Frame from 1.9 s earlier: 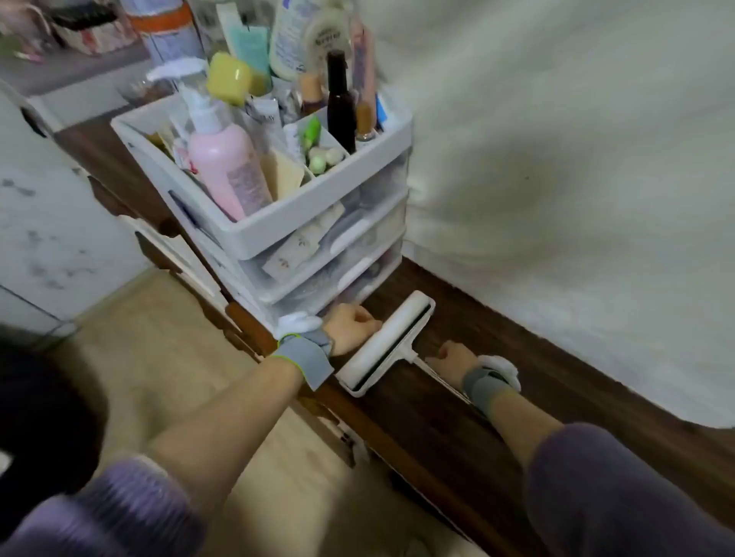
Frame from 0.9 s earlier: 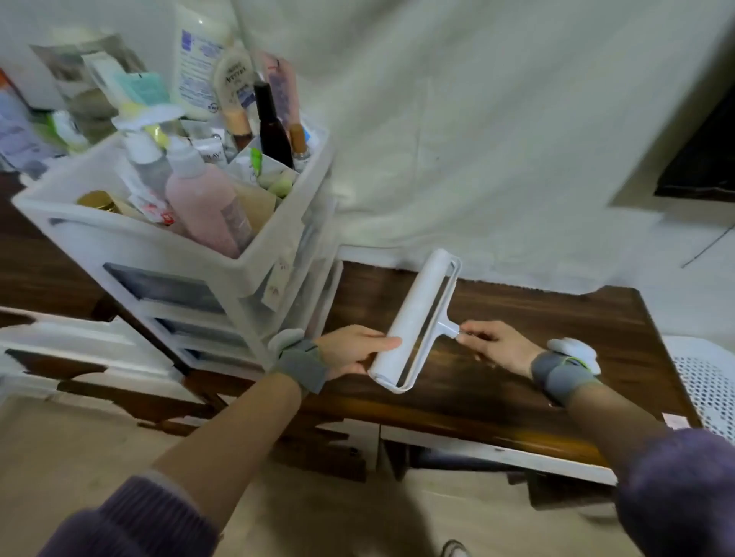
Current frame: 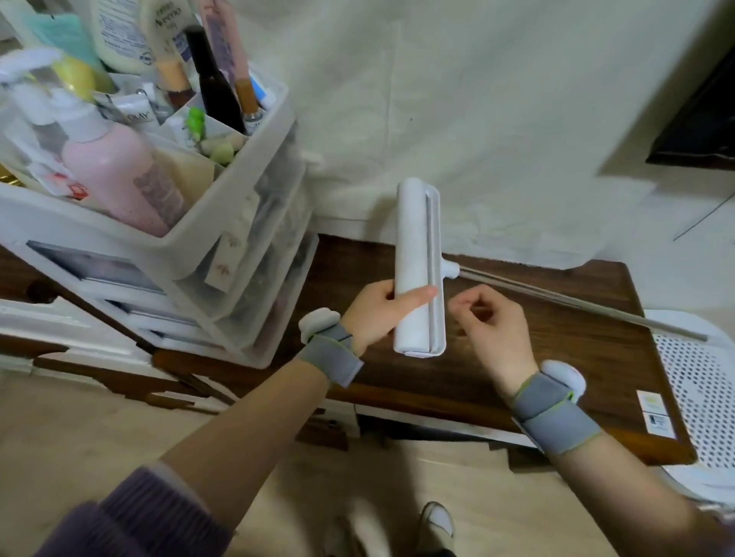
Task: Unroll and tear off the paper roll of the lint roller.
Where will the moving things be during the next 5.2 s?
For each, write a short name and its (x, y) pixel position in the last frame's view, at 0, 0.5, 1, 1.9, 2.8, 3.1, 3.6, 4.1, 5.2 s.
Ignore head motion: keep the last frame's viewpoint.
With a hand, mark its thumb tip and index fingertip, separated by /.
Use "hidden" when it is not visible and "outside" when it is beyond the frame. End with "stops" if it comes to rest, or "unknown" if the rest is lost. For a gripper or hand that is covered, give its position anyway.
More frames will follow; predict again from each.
white long-handled lint roller: (418, 266) (470, 270) (465, 279) (461, 280) (481, 280) (480, 281) (475, 282) (481, 285) (493, 285)
left hand: (435, 288)/(422, 287) (486, 312)/(472, 293) (483, 319)/(462, 307) (477, 316)/(456, 308) (494, 327)/(467, 314) (491, 329)/(465, 312) (490, 323)/(468, 313) (496, 305)/(482, 311) (510, 305)/(490, 317)
right hand: (454, 305)/(451, 310) (482, 359)/(482, 346) (473, 365)/(461, 381) (470, 366)/(464, 358) (478, 379)/(474, 368) (481, 384)/(471, 370) (483, 382)/(477, 373) (505, 375)/(503, 377) (500, 367)/(503, 367)

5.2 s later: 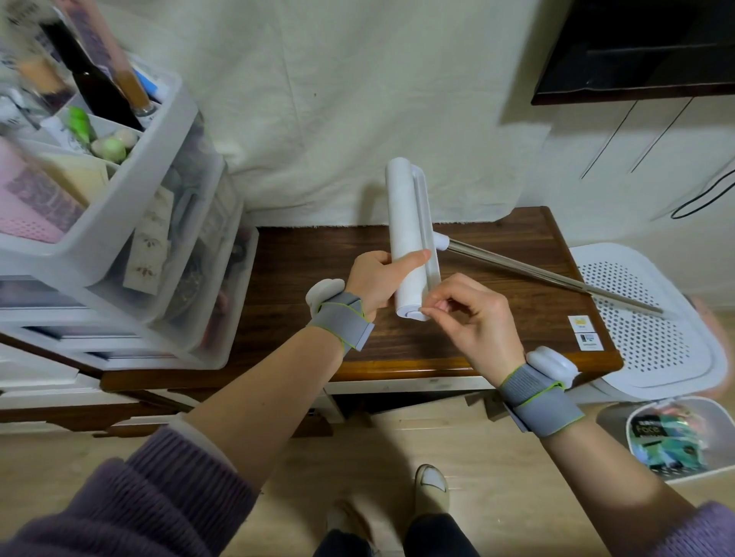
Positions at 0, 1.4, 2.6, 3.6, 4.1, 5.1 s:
white long-handled lint roller: (411, 238) (402, 238) (406, 240) (407, 251) (407, 272) (423, 296)
white sticky paper sheet: hidden hidden (428, 299) (427, 308) (435, 323) (457, 329)
left hand: (429, 253)/(415, 269) (420, 249)/(403, 265) (405, 257)/(407, 262) (409, 258)/(419, 269) (418, 286)/(416, 283) (438, 269)/(426, 276)
right hand: (425, 309)/(427, 308) (418, 298)/(411, 294) (445, 302)/(446, 299) (442, 307)/(447, 308) (433, 313)/(442, 316) (443, 308)/(453, 312)

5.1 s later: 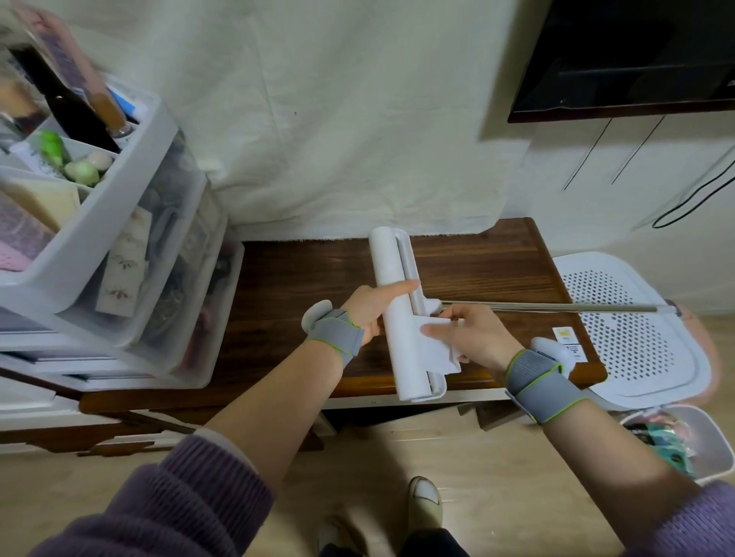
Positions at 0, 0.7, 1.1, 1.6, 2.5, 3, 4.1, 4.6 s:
white long-handled lint roller: (404, 312) (406, 324) (418, 326) (411, 319) (409, 311) (403, 311) (431, 335) (431, 331)
white sticky paper sheet: (438, 347) (448, 329) (455, 315) (458, 280) (445, 280) (452, 277) (461, 270) (472, 270)
left hand: (419, 286)/(407, 292) (412, 282)/(418, 286) (392, 239)/(421, 270) (377, 231)/(426, 265) (409, 258)/(414, 261) (437, 238)/(411, 259) (418, 245)/(413, 256) (447, 247)/(433, 267)
right hand: (423, 325)/(433, 330) (446, 315)/(447, 316) (457, 297)/(456, 293) (466, 265)/(471, 265) (441, 273)/(455, 274) (450, 275)/(465, 268) (472, 268)/(466, 266) (468, 243)/(471, 260)

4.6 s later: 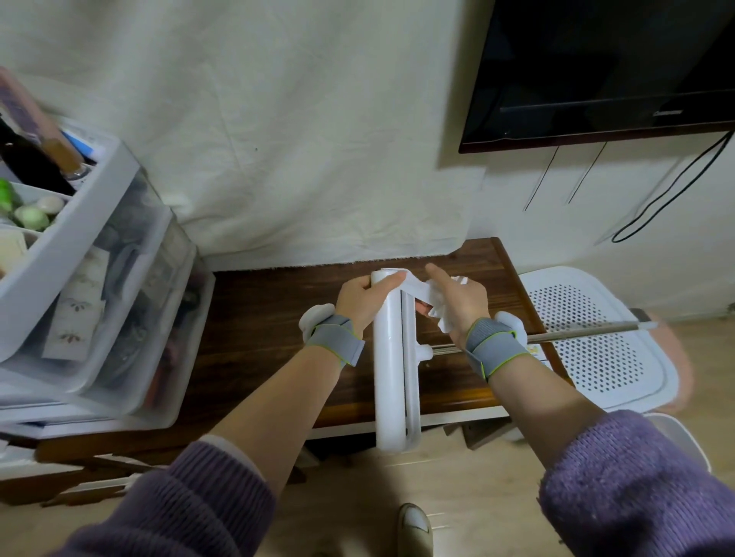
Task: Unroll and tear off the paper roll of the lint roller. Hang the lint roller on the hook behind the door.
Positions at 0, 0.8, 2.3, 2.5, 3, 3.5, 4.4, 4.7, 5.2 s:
white long-handled lint roller: (396, 357) (395, 348) outside outside outside outside outside outside hidden
white sticky paper sheet: (432, 295) (486, 324) outside outside outside outside outside outside hidden
left hand: (406, 274)/(396, 293) (409, 269)/(379, 273) outside outside outside outside unknown
right hand: (427, 269)/(431, 286) (469, 308)/(476, 318) outside outside outside outside outside unknown

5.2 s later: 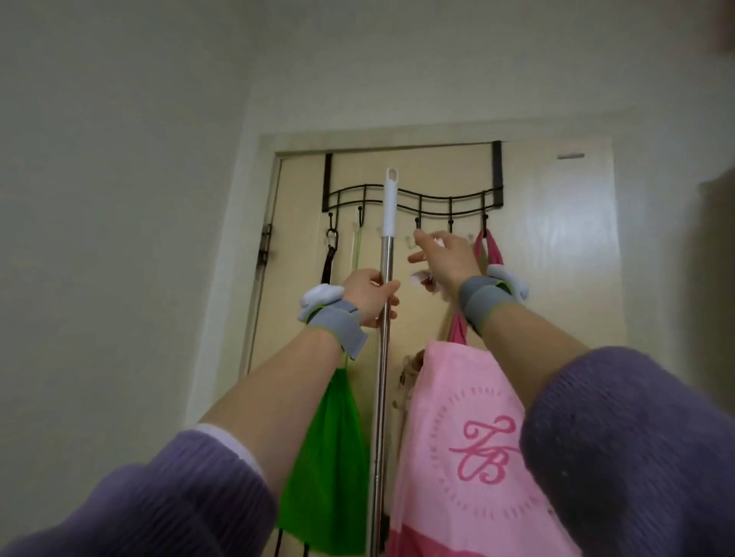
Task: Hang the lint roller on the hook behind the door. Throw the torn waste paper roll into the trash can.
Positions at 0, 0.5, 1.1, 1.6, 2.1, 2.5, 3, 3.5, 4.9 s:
white long-handled lint roller: (381, 402) (364, 346) (373, 319) (372, 320) (367, 321) (328, 329) (360, 354) (374, 371) hidden
white sticky paper sheet: (423, 277) (385, 254) (380, 244) (383, 241) (382, 239) (378, 246) (390, 270) (528, 391) hidden
left hand: (396, 281)/(394, 289) (383, 297)/(377, 287) (383, 276)/(381, 280) (383, 270)/(383, 271) (379, 265)/(380, 271) (363, 255)/(366, 267) (378, 285)/(380, 285) (487, 345)/(500, 350) unknown
right hand: (416, 231)/(416, 245) (375, 232)/(388, 233) (372, 229)/(386, 229) (374, 224)/(390, 222) (381, 226)/(387, 231) (376, 232)/(378, 237) (380, 244)/(387, 261) (517, 348)/(523, 376) unknown

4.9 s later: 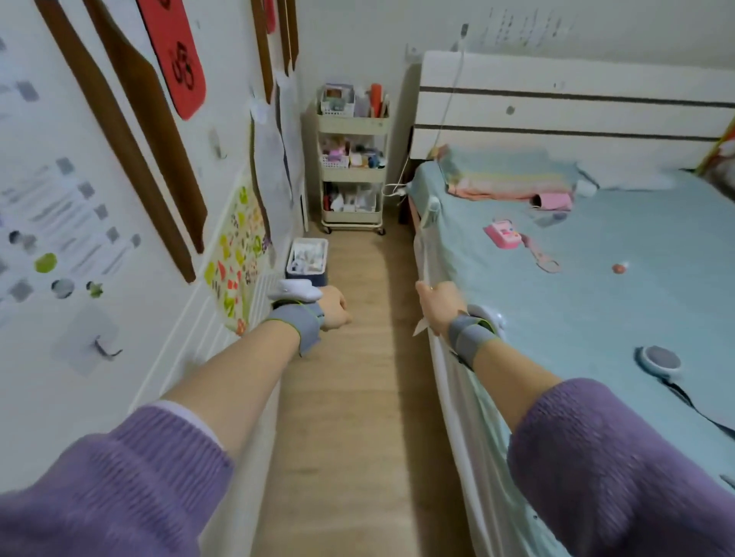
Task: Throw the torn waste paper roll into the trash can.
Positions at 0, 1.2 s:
white sticky paper sheet: (421, 326) (341, 226)
left hand: (349, 318)/(338, 328) (319, 232)/(318, 236)
right hand: (419, 280)/(421, 306) (337, 219)/(341, 223)

